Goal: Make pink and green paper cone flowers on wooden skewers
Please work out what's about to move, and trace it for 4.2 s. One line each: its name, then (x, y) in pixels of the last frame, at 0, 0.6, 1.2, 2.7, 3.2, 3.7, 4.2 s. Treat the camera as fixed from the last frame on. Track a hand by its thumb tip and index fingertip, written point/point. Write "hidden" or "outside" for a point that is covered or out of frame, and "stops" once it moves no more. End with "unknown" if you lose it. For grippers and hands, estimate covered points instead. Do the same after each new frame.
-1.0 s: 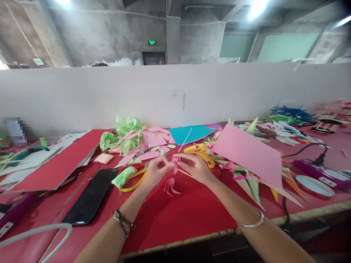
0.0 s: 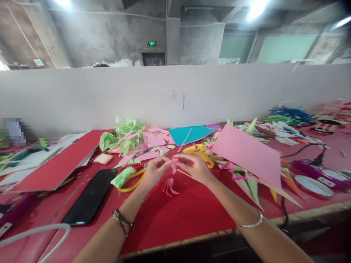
bunch of curled pink paper petals: (174, 164) (170, 161) (168, 167) (178, 187) stops
left hand: (171, 161)/(170, 165) (164, 155)/(159, 166) (164, 155)/(162, 165) (170, 186)/(168, 186) (168, 181)/(170, 183) (170, 184)/(167, 189) (170, 184)/(170, 186)
right hand: (177, 164)/(173, 158) (181, 161)/(176, 159) (177, 165)/(170, 160) (189, 187)/(186, 189) (185, 182)/(181, 177) (184, 184)/(183, 184) (182, 183)/(180, 185)

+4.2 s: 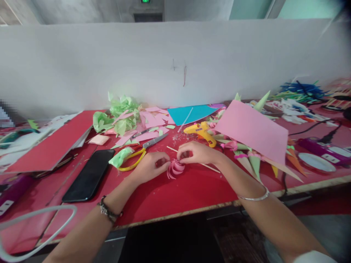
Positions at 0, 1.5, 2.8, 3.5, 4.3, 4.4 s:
left hand: (170, 163)/(169, 165) (165, 163)/(160, 169) (165, 160)/(166, 159) stops
right hand: (181, 162)/(180, 163) (181, 161)/(179, 162) (176, 159)/(175, 161) stops

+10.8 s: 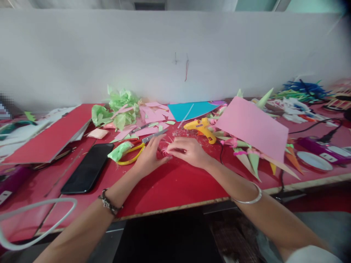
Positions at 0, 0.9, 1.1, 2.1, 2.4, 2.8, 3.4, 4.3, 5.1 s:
left hand: (170, 156)/(168, 136) (167, 155)/(168, 135) (168, 155)/(168, 134) (169, 159)/(168, 136) (169, 157)/(168, 137) (169, 156)/(168, 142) (168, 155)/(167, 146) (169, 159)/(164, 146) (167, 158)/(165, 152)
right hand: (170, 152)/(168, 154) (171, 150)/(174, 150) (170, 152)/(169, 151) (168, 156)/(162, 150) (172, 153)/(166, 149) (173, 153)/(166, 149) (171, 155)/(163, 146) (166, 158)/(162, 150) (165, 162)/(162, 148)

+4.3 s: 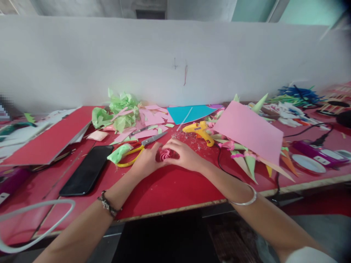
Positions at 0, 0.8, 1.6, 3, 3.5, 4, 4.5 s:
left hand: (167, 161)/(163, 149) (166, 161)/(164, 155) (165, 157)/(163, 148) (168, 160)/(169, 153) (169, 161)/(167, 157) stops
right hand: (164, 160)/(161, 152) (164, 164)/(161, 150) (164, 160)/(161, 151) (166, 156)/(161, 145) (167, 156)/(164, 153) (168, 152)/(164, 152) (169, 151)/(170, 155)

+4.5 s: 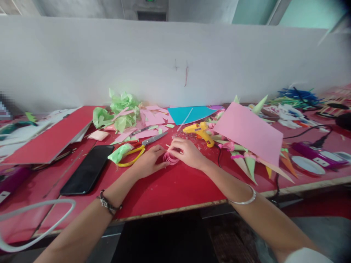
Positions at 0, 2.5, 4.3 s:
left hand: (170, 163)/(169, 157) (137, 138)/(135, 134) unknown
right hand: (170, 151)/(170, 155) (174, 145)/(173, 149) (178, 143)/(177, 147)

